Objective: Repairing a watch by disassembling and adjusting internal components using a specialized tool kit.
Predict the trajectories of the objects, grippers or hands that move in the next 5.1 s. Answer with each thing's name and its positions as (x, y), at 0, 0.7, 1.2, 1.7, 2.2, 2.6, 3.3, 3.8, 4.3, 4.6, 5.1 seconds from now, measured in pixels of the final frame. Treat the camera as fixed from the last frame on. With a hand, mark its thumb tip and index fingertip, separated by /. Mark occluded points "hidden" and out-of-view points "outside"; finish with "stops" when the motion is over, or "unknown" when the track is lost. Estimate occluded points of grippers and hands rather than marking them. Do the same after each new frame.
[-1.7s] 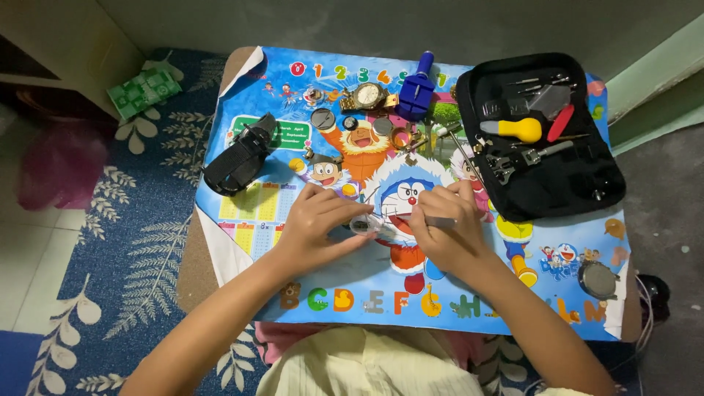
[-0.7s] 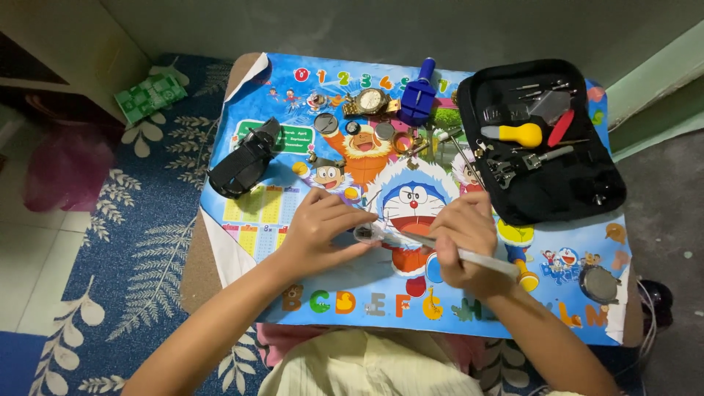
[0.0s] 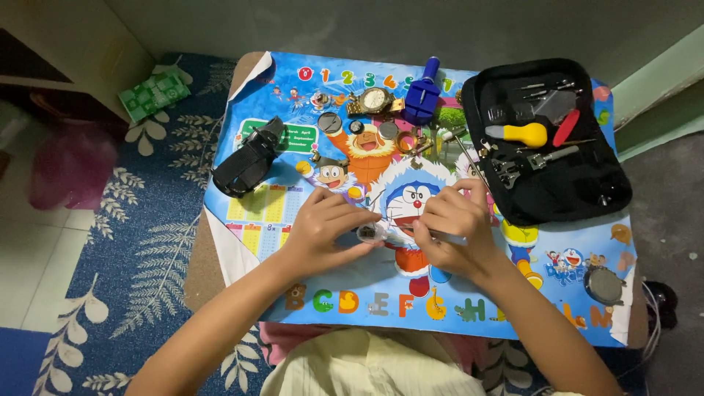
metal tweezers: (437, 234) (429, 246) (433, 248) (443, 253) (452, 249) (438, 237) (432, 267) (468, 222) (455, 204) (445, 215) (438, 253)
left hand: (382, 243)/(379, 218) (383, 241)/(380, 217) (383, 241)/(379, 218) (385, 250)/(383, 225) (383, 250)/(383, 223) (383, 249)/(385, 223) (384, 253)/(385, 227) stops
right hand: (411, 217)/(423, 233) (409, 235)/(416, 243) (414, 230)/(422, 244) (428, 241)/(416, 257) (425, 240)/(443, 250) (417, 226)/(431, 241) (408, 255)/(413, 251) (440, 203)/(467, 231) (429, 193)/(457, 219) (431, 200)/(449, 225) (420, 240)/(413, 260)

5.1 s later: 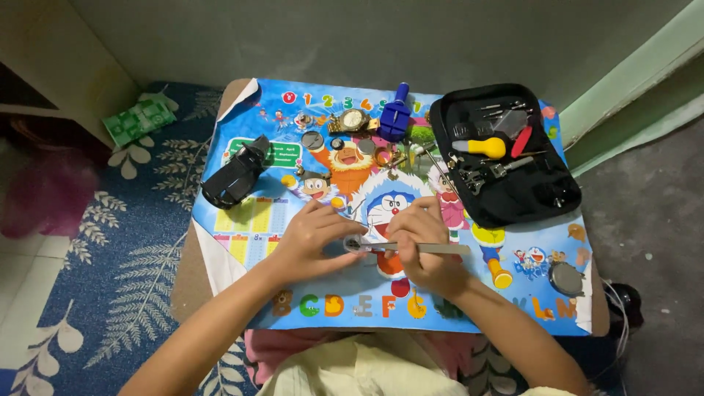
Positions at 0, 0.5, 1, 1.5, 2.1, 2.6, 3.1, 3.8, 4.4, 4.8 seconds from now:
metal tweezers: (416, 247) (432, 214) (431, 196) (443, 198) (426, 211) (423, 211) (426, 203) (427, 209) (428, 226) (406, 249)
small round watch movement: (354, 243) (355, 244) (354, 243) (351, 235) (346, 235) (344, 235) (341, 230) stops
left hand: (368, 255)/(366, 232) (368, 257)/(368, 234) (368, 254)/(367, 230) (364, 245)/(365, 225) (355, 250)/(359, 226) (353, 251)/(356, 227) (352, 245)/(357, 220) (350, 230)/(358, 205) (358, 233)/(363, 211) (357, 233)/(362, 210)
right hand: (399, 234)/(393, 256) (410, 199)/(421, 218) (408, 182)/(425, 202) (421, 189)/(426, 212) (408, 204)/(417, 214) (405, 208)/(412, 213) (410, 202)/(413, 209) (406, 204)/(416, 213) (401, 216)/(396, 211) (390, 251)/(373, 227)

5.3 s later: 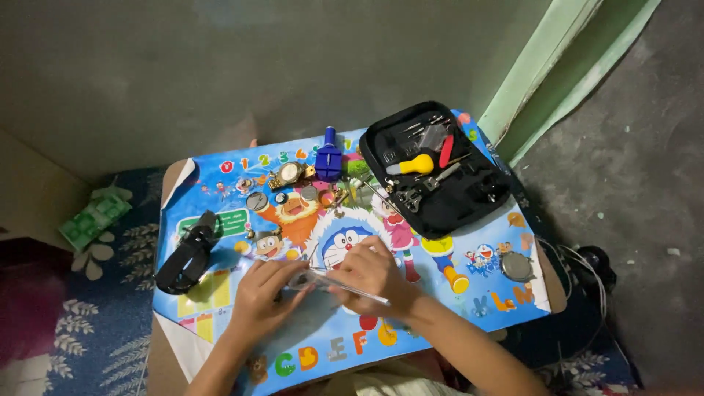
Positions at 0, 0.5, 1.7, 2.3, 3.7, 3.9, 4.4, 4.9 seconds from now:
metal tweezers: (349, 287) hidden (542, 337) (412, 354) (319, 210) (320, 216) (328, 226) (329, 229)
left hand: (309, 289)/(306, 263) (309, 280)/(306, 259) (311, 295)/(313, 269) (305, 282)/(299, 259) (301, 272)/(295, 253) stops
right hand: (328, 284)/(324, 277) outside/(559, 375) (527, 316)/(514, 320) (385, 351)/(390, 353) (305, 204)/(338, 213) (307, 222)/(334, 225) (320, 233)/(328, 231) (318, 239)/(326, 233)

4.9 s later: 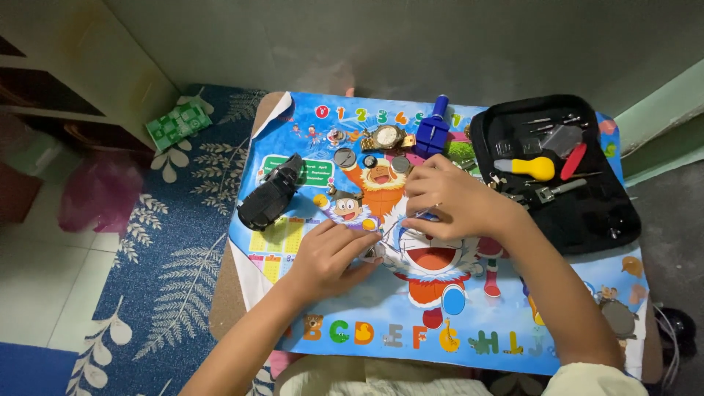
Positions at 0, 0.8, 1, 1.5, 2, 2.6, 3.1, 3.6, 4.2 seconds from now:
metal tweezers: (418, 215) (408, 217) (411, 216) (422, 212) (440, 228) (424, 214) (413, 219) stops
right hand: (404, 222)/(412, 218) (404, 220)/(416, 221) (403, 220)/(414, 224) (413, 213)/(421, 219) (411, 238)/(414, 242) (406, 218)/(423, 225) (403, 224)/(406, 225) (401, 230)/(405, 227) (405, 220)/(407, 224)

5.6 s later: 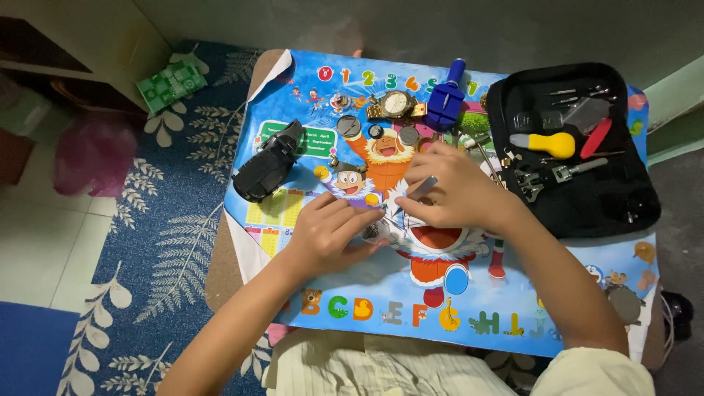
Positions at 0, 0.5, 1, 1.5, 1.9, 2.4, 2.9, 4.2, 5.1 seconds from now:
metal tweezers: (414, 196) (428, 191) (435, 190) (405, 184) (397, 193) (394, 195) (422, 195) (403, 218) (413, 189)
small round watch movement: (372, 232) (372, 231) (366, 221) (348, 198) (351, 194) (356, 193) (362, 204) (364, 212) (352, 192)
left hand: (385, 236)/(382, 212) (383, 234)/(381, 212) (379, 225)/(374, 202) (361, 195)/(352, 176) (363, 194)/(356, 176) (360, 198)/(358, 178) (369, 205)/(365, 186) (376, 215)/(373, 192) (363, 198)/(360, 174)
right hand: (402, 192)/(438, 204) (410, 191)/(435, 210) (408, 195)/(435, 213) (389, 185)/(422, 191) (383, 195)/(412, 198) (386, 193)/(413, 207) (403, 176)/(430, 201) (379, 205)/(387, 222) (396, 189)/(418, 200)

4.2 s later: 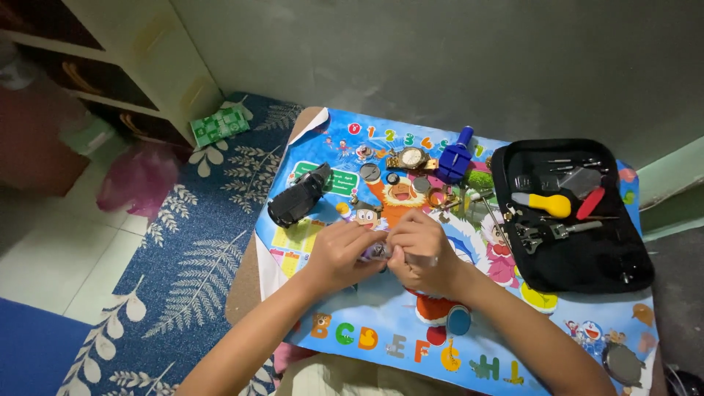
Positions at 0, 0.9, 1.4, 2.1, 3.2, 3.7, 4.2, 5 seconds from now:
metal tweezers: (411, 259) (422, 234) (420, 245) (416, 246) (433, 234) (424, 236) (420, 249) (426, 235)
small round watch movement: (376, 251) (367, 231) (372, 234) (370, 238) (370, 240) (370, 243) (364, 236) (368, 243)
left hand: (387, 254)/(386, 233) (376, 238)/(376, 216) (376, 241)/(377, 216) (374, 243)/(378, 219) (373, 245)/(377, 222) (377, 249)/(380, 223) (376, 239)/(371, 212) (376, 248)/(375, 222)
right hand: (391, 245)/(397, 261) (407, 232)/(425, 244) (405, 247)/(416, 254) (407, 250)/(421, 254) (419, 231)/(442, 247) (405, 237)/(418, 249) (401, 248)/(430, 256) (409, 232)/(425, 256)

